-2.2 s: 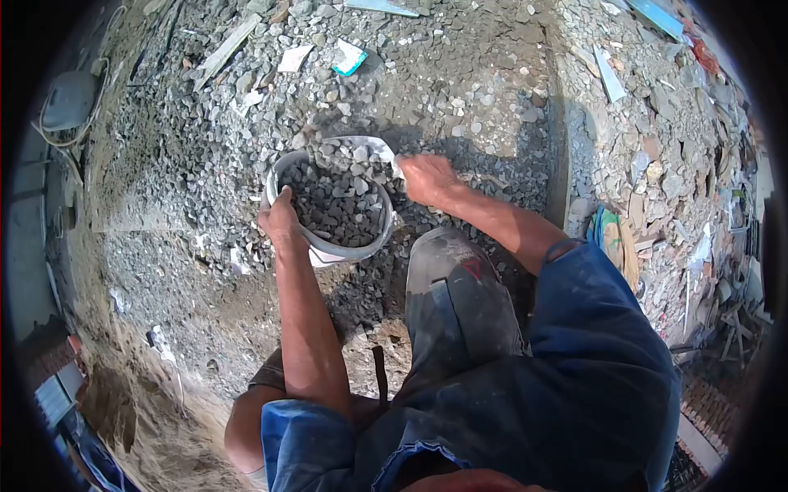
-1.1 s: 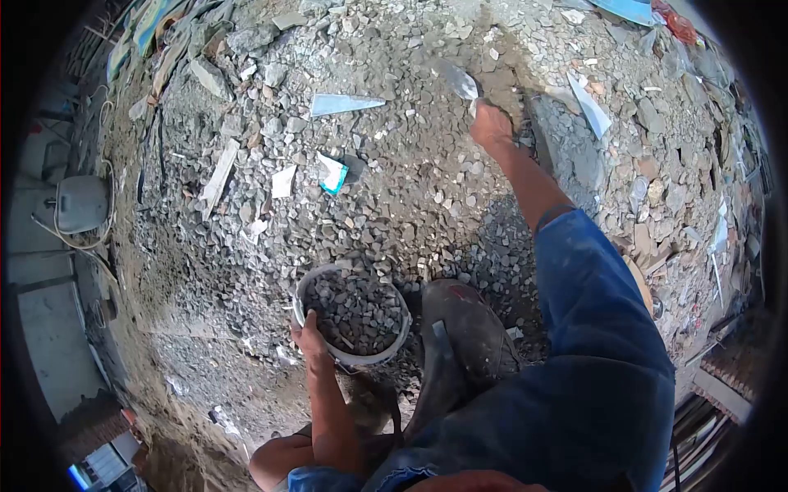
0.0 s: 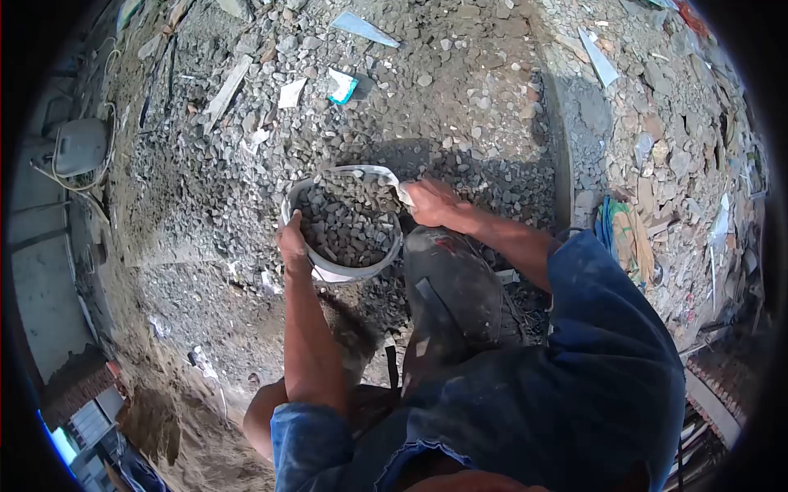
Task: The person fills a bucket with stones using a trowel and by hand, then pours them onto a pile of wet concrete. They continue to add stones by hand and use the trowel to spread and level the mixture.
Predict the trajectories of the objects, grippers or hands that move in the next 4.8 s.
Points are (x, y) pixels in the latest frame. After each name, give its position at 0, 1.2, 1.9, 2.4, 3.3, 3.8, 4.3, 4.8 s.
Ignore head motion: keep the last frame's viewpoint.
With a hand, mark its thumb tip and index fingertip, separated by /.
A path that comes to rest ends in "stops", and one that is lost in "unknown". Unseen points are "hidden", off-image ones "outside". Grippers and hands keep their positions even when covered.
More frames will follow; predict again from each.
white plastic bucket: (343, 226) (348, 229) (350, 230) (333, 262) (271, 303) (276, 321) (232, 252) (91, 263)
metal trowel with wooden handle: (373, 175) (402, 162) (452, 198) (333, 243) (271, 276) (271, 276) (271, 276) hidden
left hand: (296, 208)/(303, 206) (294, 204)/(300, 211) (303, 210)/(304, 208) (281, 264)/(290, 252) (260, 282)/(281, 316) outside outside unknown
right hand: (419, 203)/(410, 194) (422, 198)/(423, 188) (437, 235)/(441, 231) (393, 255)/(385, 245) (274, 315)/(304, 309) (282, 325)/(290, 316) (219, 243)/(236, 231) (78, 243)/(84, 243)

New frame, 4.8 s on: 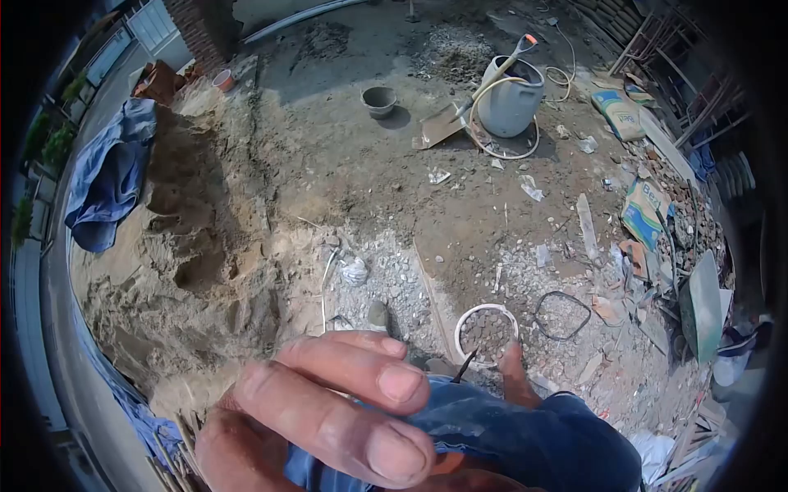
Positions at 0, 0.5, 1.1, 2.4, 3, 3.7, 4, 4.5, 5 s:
white plastic bucket: (486, 336) (437, 216) (408, 111) (394, 9) outside outside outside outside outside
left hand: outside (277, 30)/(287, 32) (220, 129)/(220, 143) outside/(340, 4) unknown
right hand: (507, 330)/(504, 334) (462, 212)/(457, 217) (424, 106)/(424, 112) (396, 5)/(395, 11) outside outside outside outside outside

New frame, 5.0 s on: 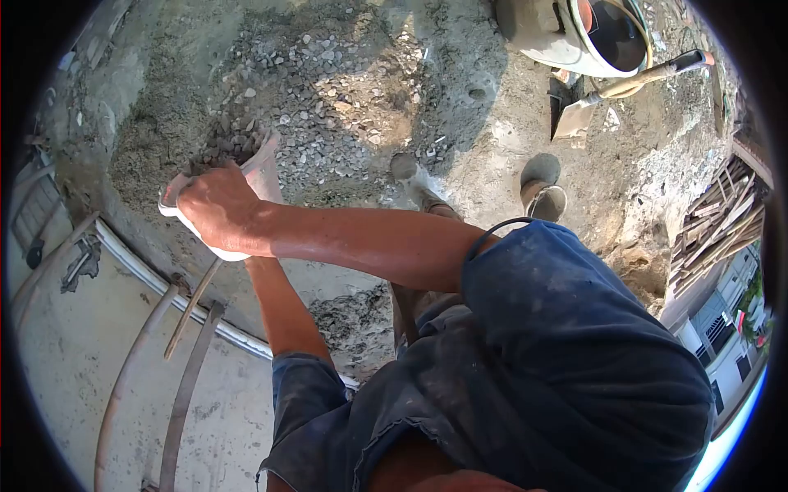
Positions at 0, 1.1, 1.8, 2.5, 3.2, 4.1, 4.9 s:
white plastic bucket: (228, 200) (307, 249) (356, 342) (334, 299) (296, 301) (319, 301) (314, 305)
handful of large stones: hidden hidden hidden hidden (343, 184) (236, 105) (248, 98)
right hand: (206, 214)/(198, 209) (311, 220)/(311, 208) (377, 339)/(380, 331) (379, 202)/(382, 187) (343, 170)/(348, 167) (243, 112)/(246, 98) (244, 107)/(245, 93)

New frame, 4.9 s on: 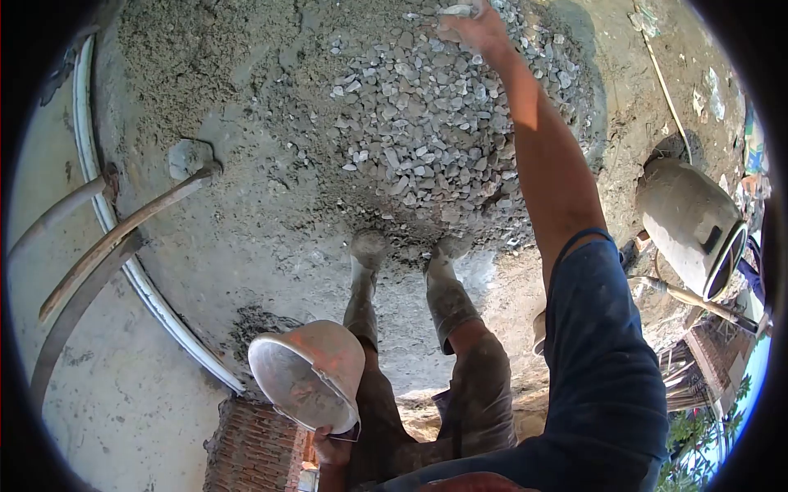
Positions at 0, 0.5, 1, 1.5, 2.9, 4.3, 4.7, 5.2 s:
white plastic bucket: (308, 374) (211, 334) (213, 151) (192, 140) (395, 288) (582, 407) (608, 408) (627, 401)
handful of large stones: (458, 15) (616, 133) outside outside outside (488, 473) (514, 468) (572, 450)
left hand: (327, 425)/(327, 404) (241, 406)/(243, 397) (171, 224)/(188, 198) (158, 207)/(176, 182) (320, 325)/(333, 323) (580, 415)/(588, 409) (617, 409)/(623, 402) (632, 406)/(639, 396)
right hand: (443, 17)/(456, 6) (663, 121)/(624, 64) outside outside outside/(577, 491) (493, 473)/(494, 471) (518, 466)/(520, 464) (575, 449)/(575, 447)

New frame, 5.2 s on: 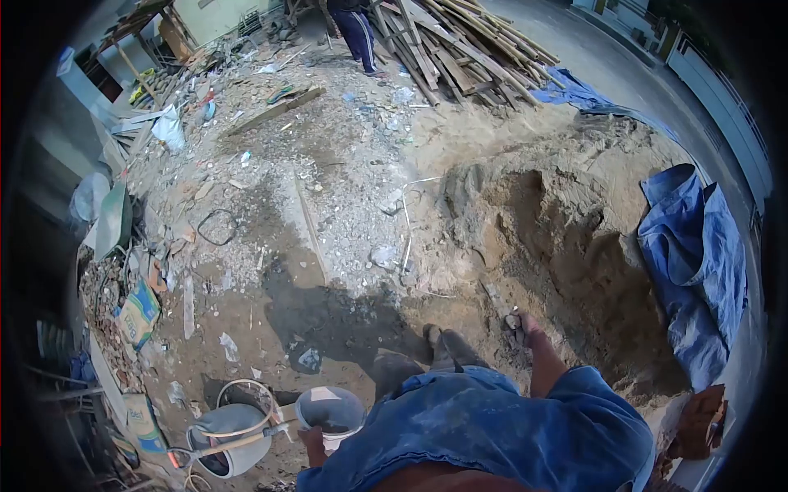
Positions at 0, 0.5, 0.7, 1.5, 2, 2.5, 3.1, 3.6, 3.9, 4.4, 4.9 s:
white plastic bucket: (330, 416) (307, 348) (288, 306) (275, 240) (270, 195) (268, 182) (281, 188) (313, 170) (303, 152) (265, 142) (268, 121)
handful of large stones: (515, 325) (468, 261) (446, 238) (391, 131) (361, 92) (350, 90) (318, 79) (304, 82) (220, 114) hidden hidden
left hand: (319, 425)/(308, 421) (301, 362)/(295, 363) (274, 316)/(269, 316) (264, 242)/(257, 247) (262, 204)/(258, 209) (261, 189)/(258, 198) (274, 190)/(267, 203) (320, 167)/(320, 171) (316, 140)/(313, 143) (280, 128)/(282, 128) (273, 113)/(276, 116)
right hand: (514, 308)/(509, 315) (463, 248)/(464, 254) (445, 224)/(442, 231) (390, 124)/(387, 128) (360, 87)/(360, 90) (347, 86)/(346, 90) (313, 79)/(314, 82) (297, 85)/(298, 85) (221, 103)/(225, 113) (290, 100)/(291, 104) (282, 74)/(287, 74)

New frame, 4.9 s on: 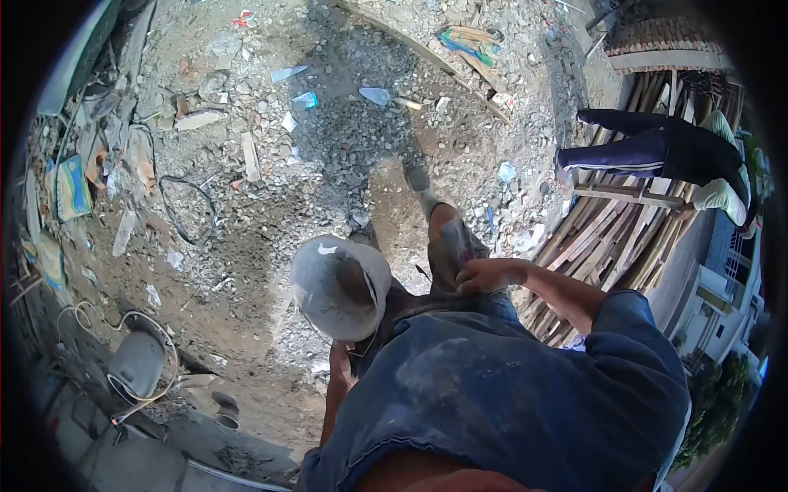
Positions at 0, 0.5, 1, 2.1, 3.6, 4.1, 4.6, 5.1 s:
white plastic bucket: (341, 287) (410, 240) (369, 226) (332, 216) (385, 155) (379, 164) (377, 163) (373, 157)
metal trowel with wooden handle: (379, 97) (379, 97) (379, 97) (386, 141) (386, 120) (360, 106) (359, 31) (343, 43)
left hand: (348, 339)/(349, 331) (446, 286)/(449, 287) (420, 250)/(414, 242) (372, 240)/(369, 245) (369, 157)/(364, 158) (360, 173)/(356, 176) (359, 175)/(359, 174) (360, 168)/(353, 167)
right hand: (460, 280)/(466, 281) (521, 193)/(523, 195) (432, 121)/(431, 123) (400, 132)/(405, 131) (411, 127)/(406, 123) (385, 109)/(379, 107) (370, 46)/(368, 41) (355, 40)/(353, 37)

